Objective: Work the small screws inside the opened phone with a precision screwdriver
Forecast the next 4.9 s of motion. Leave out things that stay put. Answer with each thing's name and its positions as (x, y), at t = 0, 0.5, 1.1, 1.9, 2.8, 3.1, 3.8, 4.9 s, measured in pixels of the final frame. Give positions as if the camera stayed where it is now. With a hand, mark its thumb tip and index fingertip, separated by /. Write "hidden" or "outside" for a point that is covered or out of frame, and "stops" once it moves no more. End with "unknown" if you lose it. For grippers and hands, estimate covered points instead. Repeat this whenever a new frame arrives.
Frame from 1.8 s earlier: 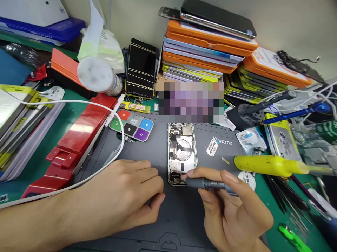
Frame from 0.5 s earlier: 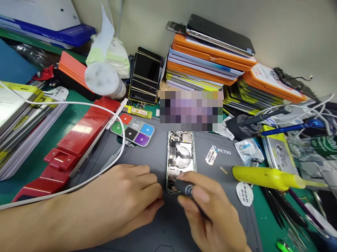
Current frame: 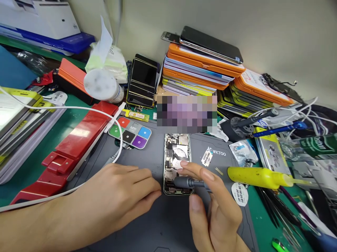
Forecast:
grey precision screwdriver: (191, 183) (197, 190) (202, 183) (191, 191) (199, 194) (197, 203) (218, 170) (224, 169)
opened phone: (178, 163) (178, 163) (178, 163) (178, 163) (178, 163) (178, 163) (180, 165) (181, 191)
left hand: (157, 190)/(156, 197) (157, 190)/(162, 196) (153, 180)/(152, 189) (150, 181)/(149, 192) (159, 192)/(160, 197) (160, 193)/(157, 198) (153, 181)/(156, 193) (158, 204)/(155, 214)
right hand: (189, 192)/(203, 170) (196, 193)/(216, 173) (200, 186)/(215, 167) (193, 195)/(186, 183) (195, 196)/(219, 175) (194, 206)/(226, 191) (225, 169)/(230, 148) (231, 165)/(234, 147)

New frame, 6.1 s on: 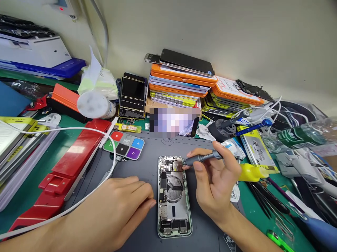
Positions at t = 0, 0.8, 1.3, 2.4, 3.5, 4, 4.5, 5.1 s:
grey precision screwdriver: (203, 158) (203, 157) (202, 157) (199, 161) (197, 159) (196, 159) (196, 161) (194, 163)
left hand: (149, 198)/(147, 211) (153, 197)/(149, 206) (151, 191)/(148, 204) (151, 198)/(152, 204) (150, 198)/(152, 205) stops
right hand: (197, 162)/(214, 143) (196, 162)/(211, 142) (197, 162)/(211, 141) (195, 165)/(207, 146) (192, 166)/(202, 145) (193, 164)/(204, 144) (192, 167)/(203, 146) (187, 169)/(199, 152)

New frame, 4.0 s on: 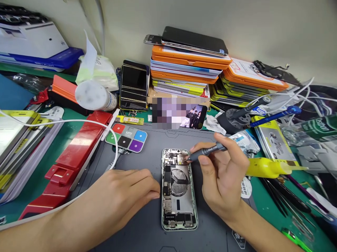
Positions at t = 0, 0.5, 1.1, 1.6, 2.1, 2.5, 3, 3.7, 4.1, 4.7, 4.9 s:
grey precision screwdriver: (204, 152) (203, 154) (201, 157) (196, 164) (200, 156) (197, 177) (184, 198) (205, 156) (203, 155) (195, 152) (196, 152)
left hand: (154, 191)/(155, 200) (154, 190)/(155, 200) (153, 191)/(154, 200) (152, 189)/(153, 200) (152, 190)/(154, 199) (154, 189)/(154, 192) (156, 197)/(156, 203) (149, 191)/(152, 205) stops
right hand: (200, 158)/(214, 135) (198, 161)/(213, 138) (193, 163)/(208, 145) (191, 167)/(201, 148) (194, 164)/(211, 140) (200, 179)/(215, 151) (186, 204)/(194, 184) (199, 161)/(217, 144) (198, 159)/(212, 140) (202, 163)/(208, 141) (196, 161)/(208, 136)

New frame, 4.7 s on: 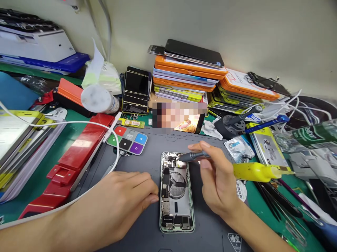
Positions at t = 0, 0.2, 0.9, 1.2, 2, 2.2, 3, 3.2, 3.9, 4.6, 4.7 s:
grey precision screwdriver: (193, 155) (194, 155) (202, 155) (201, 165) (215, 152) (204, 154) (202, 155) (201, 154) (199, 155) (188, 175) (186, 178)
left hand: (151, 191)/(152, 204) (151, 192)/(151, 205) (152, 192)/(151, 205) (151, 193)/(152, 206) (151, 193)/(152, 207) (149, 194)/(153, 209) (151, 195)/(151, 208) (151, 194)/(152, 208) (152, 194)/(151, 207) (156, 191)/(162, 192) (156, 193)/(161, 193)
right hand: (200, 166)/(205, 145) (194, 164)/(206, 140) (202, 161)/(214, 138) (205, 160)/(207, 141) (216, 151)/(222, 135) (202, 156)/(211, 138) (195, 159)/(212, 140) (194, 158)/(211, 139) (195, 166)/(209, 142) (192, 179)/(202, 152) (190, 182)/(200, 156)

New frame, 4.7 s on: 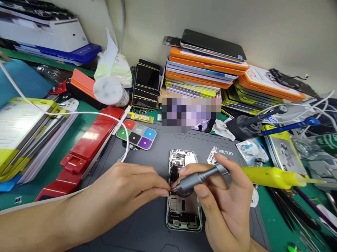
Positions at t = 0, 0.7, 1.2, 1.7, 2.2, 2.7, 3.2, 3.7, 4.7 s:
grey precision screwdriver: (199, 178) (212, 159) (209, 161) (208, 162) (206, 163) (220, 157) (194, 184) (213, 181) (213, 161)
left hand: (165, 190)/(171, 191) (162, 184)/(160, 195) (160, 184)/(159, 197) (162, 185)/(158, 197) (166, 188)/(158, 197) (165, 188)/(159, 197) (164, 194)/(164, 201) (160, 184)/(161, 189) unknown
right hand: (203, 183)/(218, 156) (206, 164)/(226, 143) (203, 168)/(220, 149) (205, 169)/(220, 149) (203, 174)/(215, 154) (211, 164)/(241, 139) (191, 195)/(210, 168) (207, 186)/(234, 163) (211, 163)/(225, 141)

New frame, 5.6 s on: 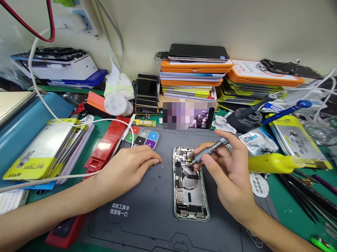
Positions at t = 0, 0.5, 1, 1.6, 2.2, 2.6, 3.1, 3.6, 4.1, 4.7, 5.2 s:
grey precision screwdriver: (209, 151) (209, 153) (211, 151) (222, 149) (221, 175) (221, 174) (220, 167) (220, 167) (207, 171) (199, 165) (199, 166)
opened phone: (189, 181) (189, 181) (189, 181) (192, 164) stops
left hand: (155, 157)/(160, 161) (157, 174)/(165, 175) (179, 221)/(186, 216) (178, 196)/(184, 199) (192, 206)/(174, 209) (189, 200)/(174, 208) (187, 199)/(173, 208) (187, 206)/(172, 216) (185, 211)/(168, 219) (187, 210)/(168, 218) (186, 213)/(170, 217)
right hand: (206, 155)/(216, 133) (206, 155)/(216, 134) (210, 152)/(221, 131) (219, 151)/(238, 127) (219, 180)/(236, 154) (222, 181)/(230, 154) (226, 164)/(229, 143) (221, 171)/(233, 147) (199, 178)/(211, 154) (195, 172)/(199, 148) (199, 174)/(201, 151)

